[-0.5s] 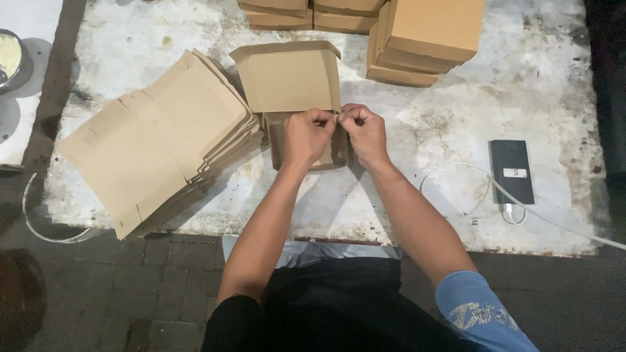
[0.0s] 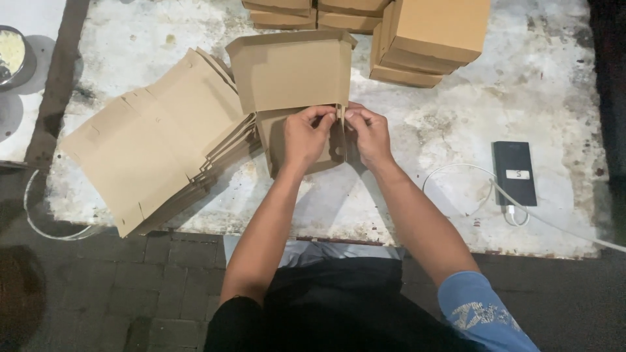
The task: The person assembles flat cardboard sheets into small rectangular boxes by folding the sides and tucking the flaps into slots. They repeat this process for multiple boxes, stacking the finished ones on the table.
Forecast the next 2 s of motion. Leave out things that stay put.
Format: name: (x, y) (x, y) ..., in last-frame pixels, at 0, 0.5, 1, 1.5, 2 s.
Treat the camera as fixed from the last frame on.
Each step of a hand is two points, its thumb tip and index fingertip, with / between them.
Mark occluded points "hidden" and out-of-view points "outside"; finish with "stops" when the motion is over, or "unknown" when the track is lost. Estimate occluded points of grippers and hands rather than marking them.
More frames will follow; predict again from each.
partly folded cardboard box: (295, 104) (318, 96) (344, 80) (347, 102) (346, 106)
left hand: (330, 117)/(334, 110) (342, 132)/(348, 126) (304, 114)/(283, 90) (330, 135)/(335, 129) (323, 136)/(317, 134)
right hand: (345, 111)/(342, 120) (344, 110)/(346, 105) (367, 97)/(361, 101) (371, 124)/(345, 133) (341, 119)/(341, 128)

